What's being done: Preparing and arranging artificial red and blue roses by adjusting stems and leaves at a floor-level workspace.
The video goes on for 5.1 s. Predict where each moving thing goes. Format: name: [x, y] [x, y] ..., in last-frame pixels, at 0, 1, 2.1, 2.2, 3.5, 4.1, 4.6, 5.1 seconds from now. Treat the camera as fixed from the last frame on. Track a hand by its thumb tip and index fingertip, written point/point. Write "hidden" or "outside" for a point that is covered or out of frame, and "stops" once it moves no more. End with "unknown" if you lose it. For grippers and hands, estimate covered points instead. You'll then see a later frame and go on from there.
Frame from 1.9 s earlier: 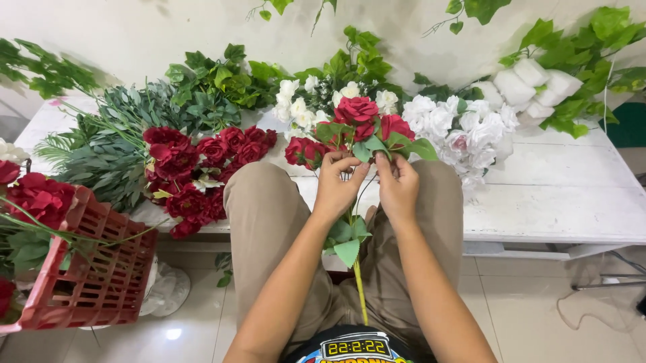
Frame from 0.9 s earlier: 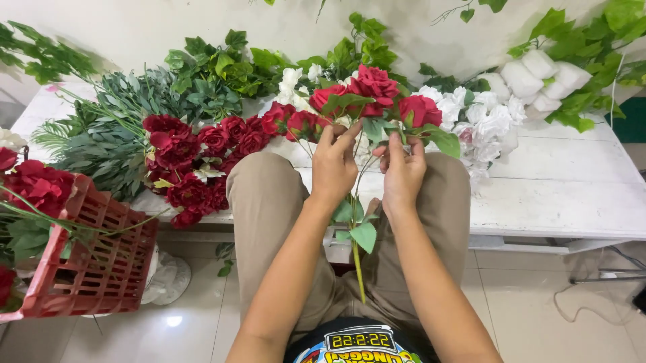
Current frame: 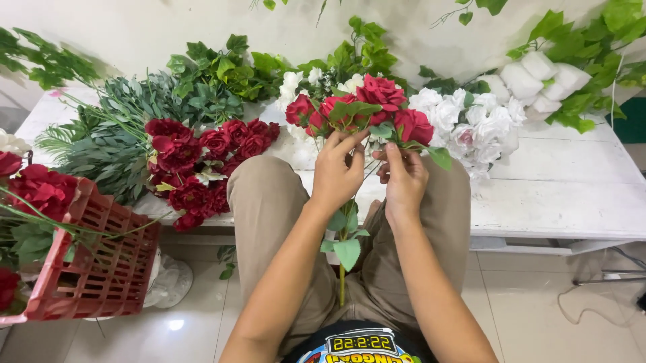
left hand: [359, 148]/[371, 132] [361, 149]/[356, 134] [371, 169]/[364, 170] [374, 170]/[369, 170] [370, 166]/[367, 167] [340, 157]/[357, 141] [362, 152]/[361, 144] [362, 155]/[363, 157]
right hand: [391, 145]/[390, 152] [360, 184]/[359, 182] [363, 200]/[370, 222] [359, 197]/[363, 213] [354, 227]/[359, 211] [359, 177]/[361, 160] [375, 150]/[374, 148] [376, 152]/[377, 152]

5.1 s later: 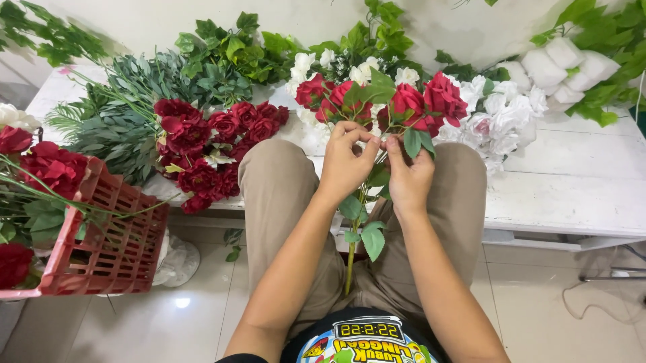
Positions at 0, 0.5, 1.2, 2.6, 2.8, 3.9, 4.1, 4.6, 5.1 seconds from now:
red artificial rose bunch with green leaves: [376, 131] [377, 130] [362, 129] [370, 132] [366, 132] [364, 139] [359, 135] [366, 133] [371, 136]
left hand: [376, 140]/[376, 143] [365, 138]/[371, 138] [368, 135]/[369, 137] [373, 145]/[372, 150] [375, 150]/[374, 146] [357, 149]/[356, 139] [357, 152]/[353, 140] [371, 158]/[370, 153] [373, 160]/[374, 160]
right hand: [391, 137]/[392, 138] [404, 142]/[429, 138] [376, 155]/[378, 139] [374, 137]/[379, 140] [379, 140]/[381, 142] [363, 209]/[382, 180] [385, 179]/[397, 157] [380, 130]/[380, 128] [375, 145]/[375, 147]

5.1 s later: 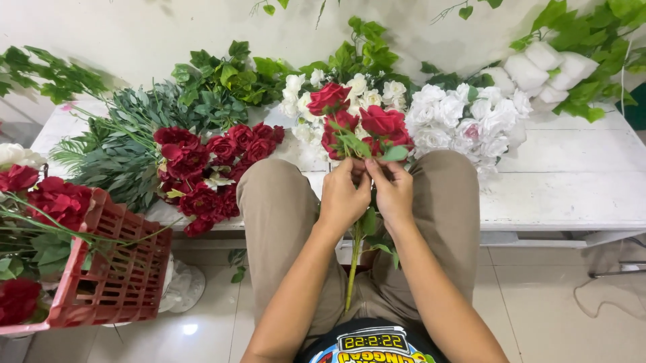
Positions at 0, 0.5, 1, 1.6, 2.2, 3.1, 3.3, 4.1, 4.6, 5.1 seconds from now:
red artificial rose bunch with green leaves: [361, 151] [362, 163] [351, 160] [351, 158] [348, 156] [351, 153] [343, 154] [351, 126] [349, 133] [355, 129]
left hand: [365, 174]/[365, 174] [360, 164]/[365, 159] [348, 154]/[348, 156] [361, 157]/[360, 158] [339, 154]/[346, 146] [365, 165]/[363, 157] [357, 162]/[355, 155] [368, 153]/[354, 143] [373, 159]/[351, 133] [374, 165]/[382, 135]
right hand: [367, 160]/[366, 162] [366, 170]/[367, 174] [348, 209]/[357, 213] [363, 205]/[370, 174] [358, 176]/[352, 167] [347, 215]/[355, 202] [338, 222]/[348, 207] [358, 198]/[368, 176] [353, 208]/[360, 187] [355, 206]/[358, 186]

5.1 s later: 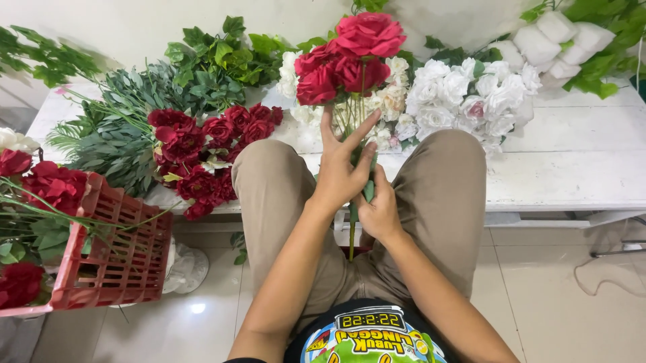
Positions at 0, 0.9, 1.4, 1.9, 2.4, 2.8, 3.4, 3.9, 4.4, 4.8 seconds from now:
red artificial rose bunch with green leaves: [351, 105] [339, 119] [336, 118] [339, 121] [345, 128] [339, 122] [336, 122] [338, 119] [341, 121] [365, 123]
left hand: [371, 143]/[379, 110] [344, 145]/[363, 127] [346, 135]/[360, 124] [348, 140]/[363, 131] [356, 140]/[369, 133] [352, 134]/[368, 124] [347, 134]/[363, 125] [350, 129]/[368, 123] [353, 130]/[374, 122] [374, 148]/[385, 147]
right hand: [352, 186]/[356, 166] [344, 197]/[349, 173] [354, 184]/[366, 164] [329, 163]/[331, 164] [339, 197]/[341, 205] [354, 173]/[363, 166] [354, 200]/[360, 202] [350, 167]/[356, 164] [353, 173]/[359, 151] [358, 116]/[368, 135]

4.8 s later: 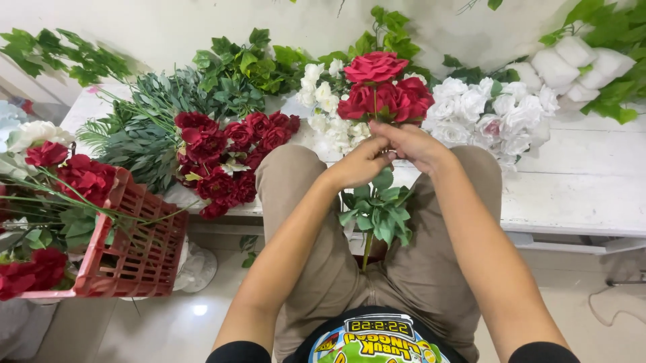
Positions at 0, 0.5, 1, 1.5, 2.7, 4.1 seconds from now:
red artificial rose bunch with green leaves: [382, 131] [402, 118] [401, 123] [400, 121] [410, 128] [469, 103]
left hand: [389, 155]/[400, 155] [391, 150]/[374, 138] [394, 155]/[401, 170] [388, 150]/[396, 178] [389, 156]/[398, 168] [380, 156]/[371, 162]
right hand: [376, 124]/[384, 143] [392, 105]/[394, 110] [391, 103]/[386, 118] [393, 96]/[394, 112] [390, 119]/[410, 127] [472, 83]/[465, 87]

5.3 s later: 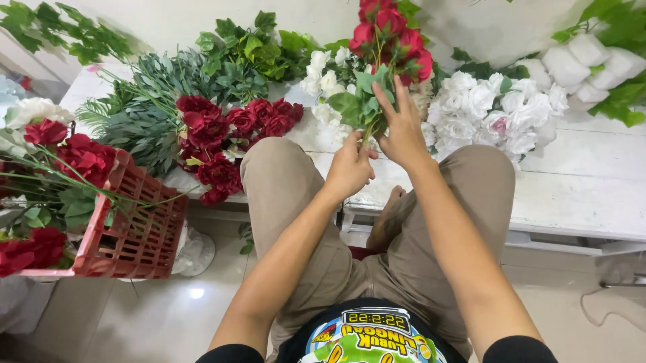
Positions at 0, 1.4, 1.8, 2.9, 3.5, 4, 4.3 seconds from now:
red artificial rose bunch with green leaves: [384, 73] [293, 119] [247, 97] [239, 85] [256, 91] stops
left hand: [364, 149]/[363, 138] [296, 149]/[282, 128] [248, 108]/[236, 96] [254, 88]/[238, 83] [231, 93]/[224, 83] [97, 155]/[75, 146] [67, 198]/[39, 193]
right hand: [380, 131]/[374, 83] [273, 71]/[287, 53] [270, 81]/[276, 90] [253, 85]/[257, 78] [238, 94]/[249, 76] [105, 149]/[91, 133] [88, 195]/[62, 185]

